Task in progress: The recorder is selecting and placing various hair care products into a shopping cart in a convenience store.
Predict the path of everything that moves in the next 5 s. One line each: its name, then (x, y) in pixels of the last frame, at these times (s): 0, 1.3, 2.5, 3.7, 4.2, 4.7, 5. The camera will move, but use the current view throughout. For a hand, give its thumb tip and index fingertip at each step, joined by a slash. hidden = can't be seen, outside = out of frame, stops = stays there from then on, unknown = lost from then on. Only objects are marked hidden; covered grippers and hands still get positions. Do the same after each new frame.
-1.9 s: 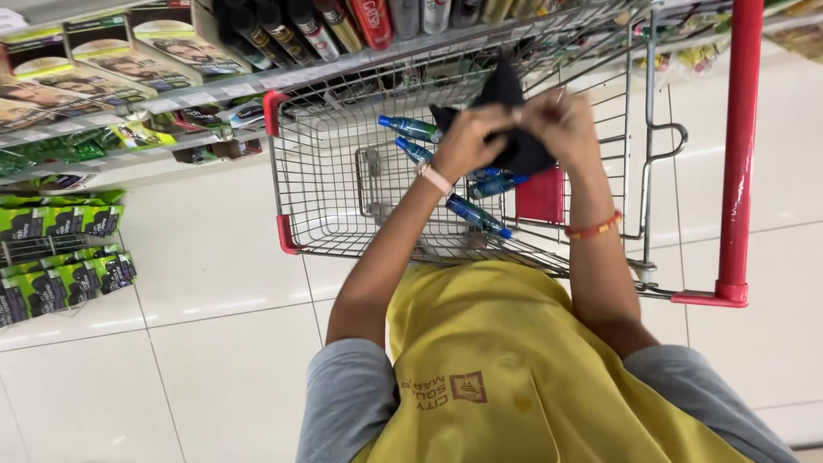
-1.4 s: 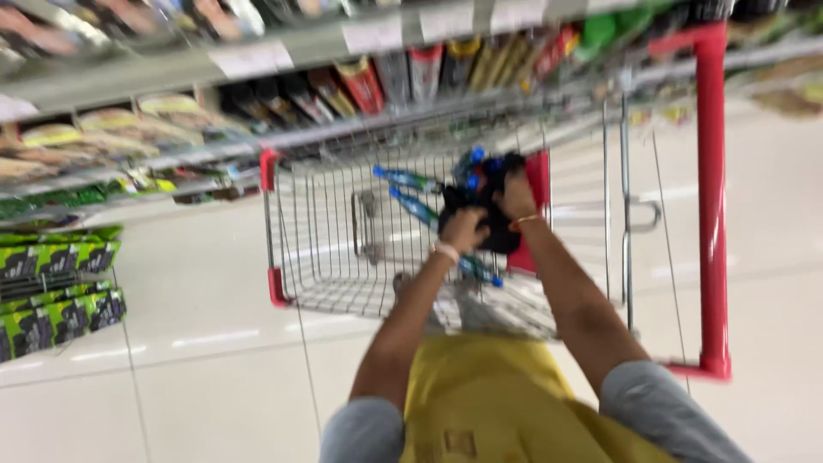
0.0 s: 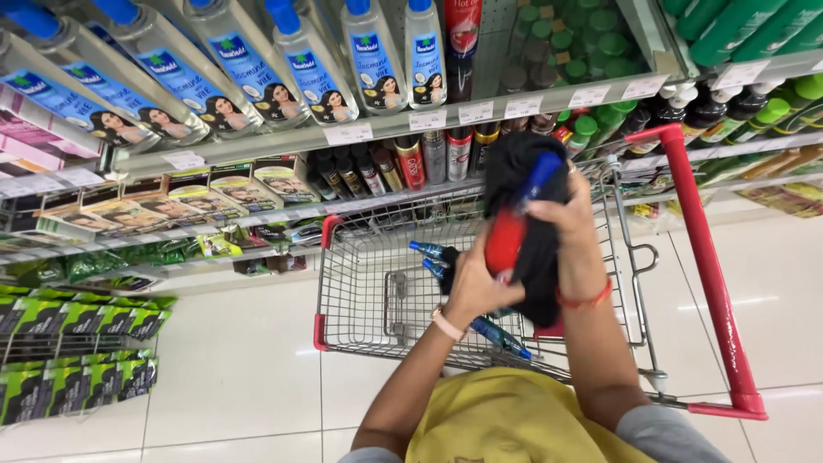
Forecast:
black cloth: (530, 231) (503, 279) (491, 166) (498, 160) (499, 162) (543, 209) (575, 243)
red hot oil bottle: (517, 221) (475, 159) (474, 22) (468, 5) (465, 13) hidden hidden
left hand: (517, 280)/(493, 217) (483, 198)/(471, 177) (478, 75)/(450, 33) (472, 74)/(452, 38) (472, 70)/(451, 33) (497, 137)/(495, 127) (495, 193)/(494, 177)
right hand: (534, 206)/(536, 160) (488, 237)/(493, 188) (477, 82)/(488, 38) (465, 48)/(487, 22) (470, 46)/(490, 13) unknown

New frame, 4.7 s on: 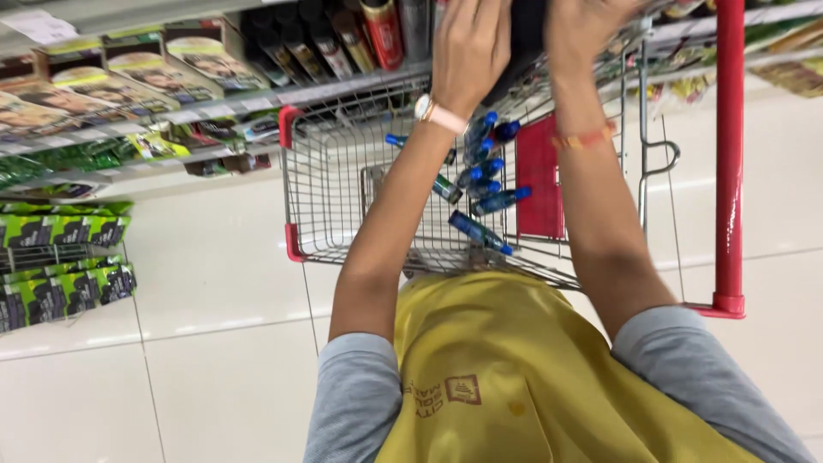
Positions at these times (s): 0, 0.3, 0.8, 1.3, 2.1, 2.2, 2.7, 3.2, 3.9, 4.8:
black cloth: (551, 114) (585, 159) (499, 184) (513, 148) (541, 91) (491, 98) (573, 110) (507, 176) (510, 115) (519, 41)
red hot oil bottle: (504, 132) (504, 132) (499, 136) (494, 140) (539, 150) (518, 119) (521, 177) (503, 59) outside outside
left hand: (501, 9)/outside (493, 91)/(493, 69) (484, 159)/(486, 137) (496, 153)/(483, 116) (525, 190)/(534, 137) (524, 182)/(518, 136) (501, 220)/(524, 186) (520, 125)/(483, 73) outside outside

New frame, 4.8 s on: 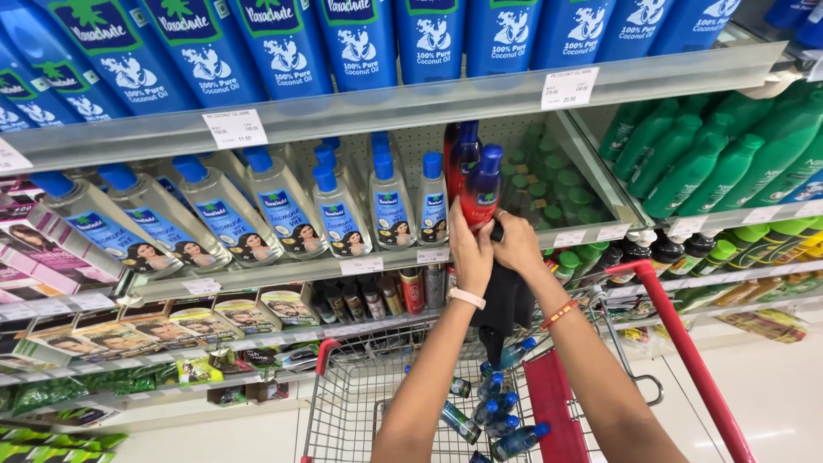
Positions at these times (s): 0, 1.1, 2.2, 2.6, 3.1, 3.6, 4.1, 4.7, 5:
black cloth: (505, 302) (507, 302) (506, 294) (503, 292) (503, 301) (453, 301) (446, 307) (490, 369) (523, 443)
red hot oil bottle: (481, 193) (474, 185) (482, 173) (479, 171) (475, 173) (453, 188) (457, 190) (443, 246) (443, 246)
left hand: (490, 219)/(457, 196) (477, 246)/(465, 214) (504, 191)/(447, 162) (497, 188)/(450, 159) (495, 205)/(453, 168) (438, 171)/(429, 148) (441, 167)/(438, 155) (488, 303)/(480, 278) (527, 412)/(529, 400)
right hand: (482, 232)/(486, 205) (478, 238)/(486, 208) (482, 222)/(485, 206) (483, 218)/(488, 206) (487, 209)/(488, 193) (443, 243)/(453, 218) (433, 230)/(450, 200) (498, 320)/(504, 310) (541, 410)/(538, 399)

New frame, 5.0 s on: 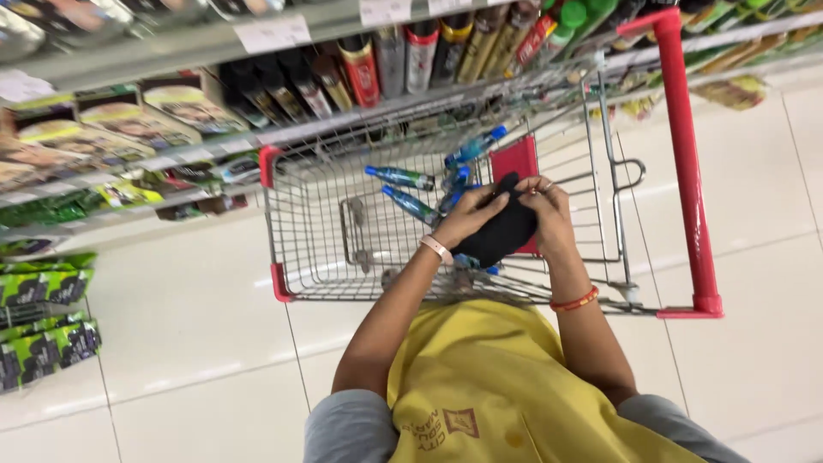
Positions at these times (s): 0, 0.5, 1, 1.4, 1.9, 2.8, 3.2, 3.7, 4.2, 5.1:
black cloth: (499, 229) (476, 258) (480, 246) (472, 210) (463, 212) (472, 221) (476, 209) (467, 232) (460, 224) (460, 224)
blue aloe vera oil bottle: hidden (459, 194) (460, 193) (455, 180) (508, 161) (490, 217) (494, 164) (487, 130) outside outside
left hand: (505, 200)/(507, 188) (485, 248)/(487, 232) (456, 211)/(456, 192) (469, 192)/(464, 179) (483, 198)/(473, 179) (500, 262)/(511, 220) (503, 221)/(464, 160) (487, 156)/(480, 119) (518, 25)/outside outside
right hand: (523, 196)/(521, 186) (507, 240)/(500, 238) (507, 230)/(522, 223) (476, 223)/(501, 175) (507, 184)/(495, 157) (535, 160)/(526, 166) (527, 157)/(530, 150) (500, 138)/(500, 107) (520, 0)/outside outside

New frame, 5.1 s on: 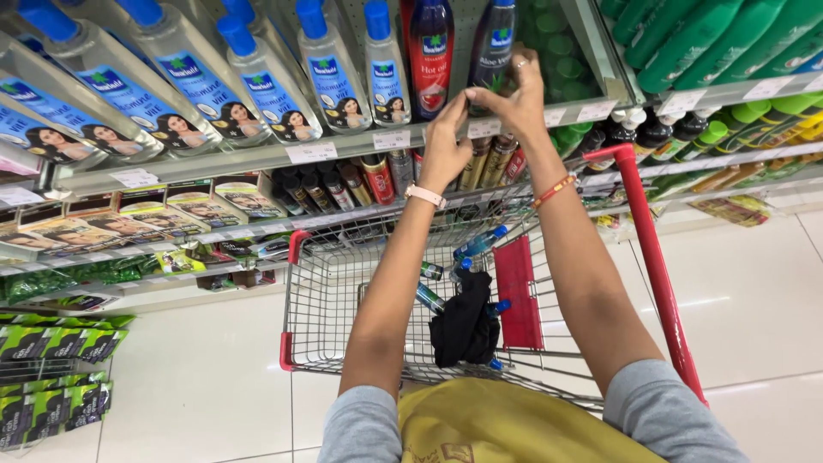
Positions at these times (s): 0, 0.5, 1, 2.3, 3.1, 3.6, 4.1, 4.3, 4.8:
blue aloe vera oil bottle: (492, 54) (496, 48) (508, 39) (511, 44) (503, 48) (538, 53) (556, 50) (565, 48) (576, 46)
left hand: (462, 136)/(464, 86) (469, 143)/(467, 86) (472, 148)/(483, 96) (481, 143)/(497, 101) (463, 143)/(475, 80) (504, 141)/(511, 84) (515, 133)/(530, 81) (528, 119)/(541, 68) (551, 124)/(542, 66)
right hand: (468, 92)/(496, 36) (473, 90)/(510, 50) (479, 95)/(505, 53) (493, 87)/(520, 53) (488, 85)/(517, 49) (521, 93)/(538, 43) (536, 88)/(566, 42) (537, 85)/(573, 47) (546, 95)/(564, 50)

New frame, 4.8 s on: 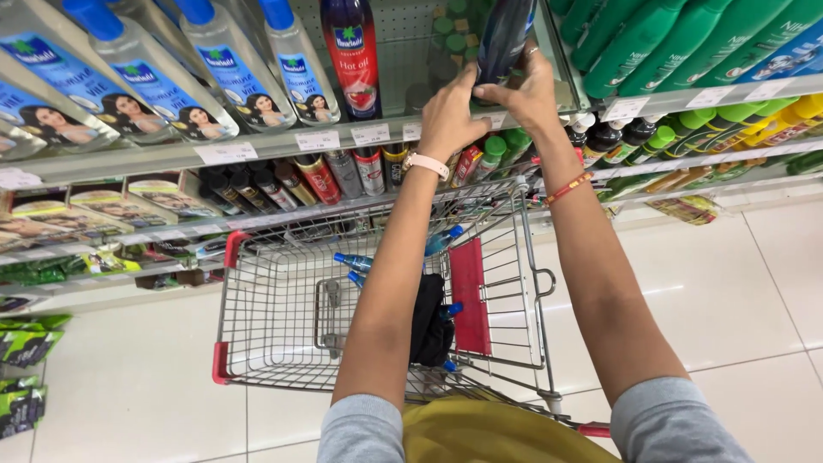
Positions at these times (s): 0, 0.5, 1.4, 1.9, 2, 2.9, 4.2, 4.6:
blue aloe vera oil bottle: (504, 41) (491, 57) (497, 51) (497, 50) (497, 51) (467, 74) stops
left hand: (485, 123)/(474, 62) (490, 106)/(468, 60) (491, 105)/(474, 64) (487, 108)/(471, 64) (485, 109)/(471, 67) (390, 136)/(397, 107) (390, 141)/(394, 123) (391, 137)/(393, 119)
right hand: (478, 93)/(495, 45) (475, 95)/(485, 55) (477, 95)/(493, 53) (474, 97)/(491, 52) (473, 96)/(491, 51) (442, 140)/(449, 123) (425, 138)/(428, 119) (432, 131)/(427, 122)

